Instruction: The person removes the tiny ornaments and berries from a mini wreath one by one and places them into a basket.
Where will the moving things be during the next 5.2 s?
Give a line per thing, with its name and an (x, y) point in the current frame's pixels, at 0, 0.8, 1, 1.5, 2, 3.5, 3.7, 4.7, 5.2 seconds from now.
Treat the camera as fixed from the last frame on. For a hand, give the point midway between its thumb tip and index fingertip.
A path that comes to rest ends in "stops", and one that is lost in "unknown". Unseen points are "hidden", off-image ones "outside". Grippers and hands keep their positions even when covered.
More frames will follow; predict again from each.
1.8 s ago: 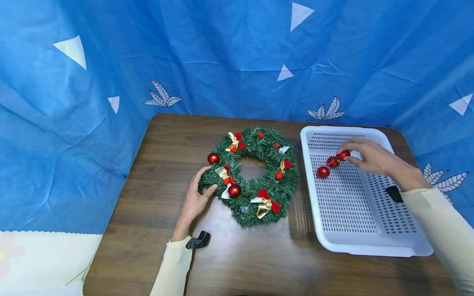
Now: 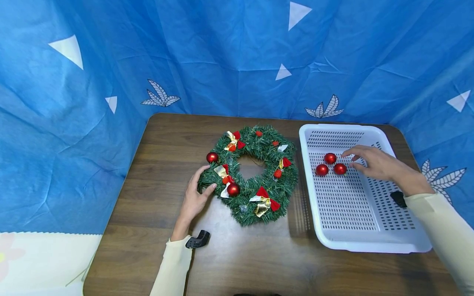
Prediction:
right hand: (348, 163) (344, 158) (342, 158) (331, 159) (323, 160) (293, 165) (287, 167) (253, 181) (237, 188)

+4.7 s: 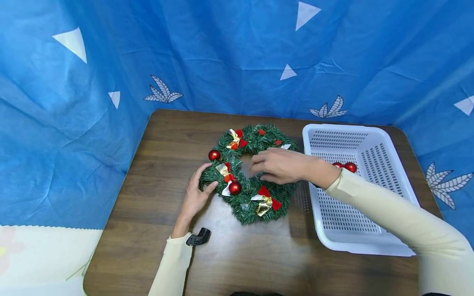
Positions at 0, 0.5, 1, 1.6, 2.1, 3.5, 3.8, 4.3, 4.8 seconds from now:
shiny red ball ornament: (235, 187) (235, 187) (235, 187) (234, 188) (235, 188) (240, 181) (244, 178) (253, 173) (265, 166)
right hand: (255, 180) (239, 187) (234, 192) (232, 195) (232, 195) (238, 188) (244, 186) (252, 178) (265, 172)

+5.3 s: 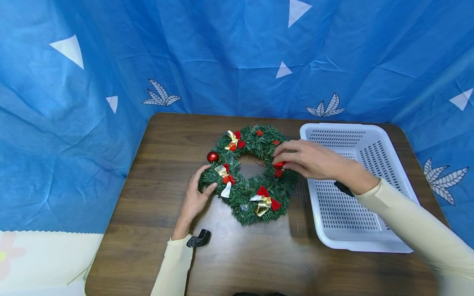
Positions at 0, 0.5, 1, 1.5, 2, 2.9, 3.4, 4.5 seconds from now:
shiny red ball ornament: (278, 163) (295, 162) (312, 157) (330, 160) (335, 170) (332, 180) (343, 200) (343, 200)
right hand: (280, 168) (294, 165) (314, 164) (333, 167) (335, 174) (332, 182) (332, 181) (325, 170)

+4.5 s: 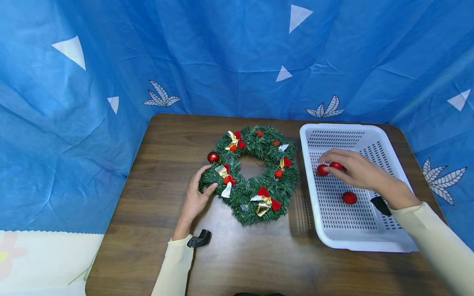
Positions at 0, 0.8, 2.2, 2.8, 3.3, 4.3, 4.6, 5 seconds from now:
right hand: (325, 170) (311, 164) (269, 155) (246, 153) (228, 152) (209, 159) stops

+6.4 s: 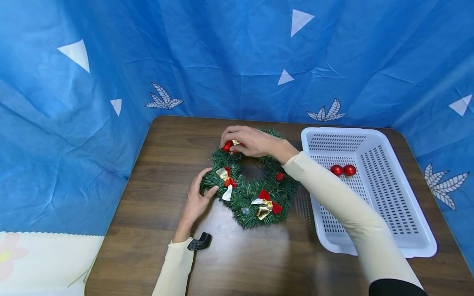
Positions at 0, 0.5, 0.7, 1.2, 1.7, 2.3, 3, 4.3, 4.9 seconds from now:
shiny red ball ornament: (227, 146) (239, 143) (245, 142) (257, 139) (274, 141) (292, 144) (314, 148) (330, 177) (335, 185)
right hand: (225, 150) (237, 147) (244, 146) (255, 144) (273, 143) (292, 145) (314, 150) (330, 181) (334, 183)

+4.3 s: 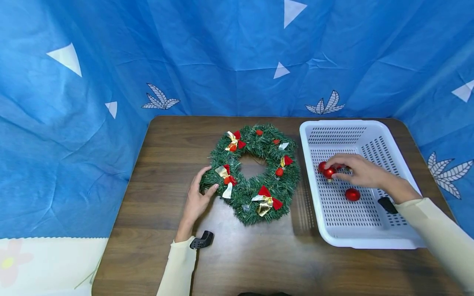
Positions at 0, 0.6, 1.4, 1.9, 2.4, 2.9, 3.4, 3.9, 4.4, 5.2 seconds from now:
shiny red ball ornament: (330, 172) (335, 179) (335, 181) (335, 181) (335, 181) (335, 181) (335, 181) (335, 181) hidden hidden
right hand: (330, 175) (334, 177) (329, 171) (325, 167) (320, 164) (307, 161) (293, 164) (281, 170) (279, 175) (278, 177)

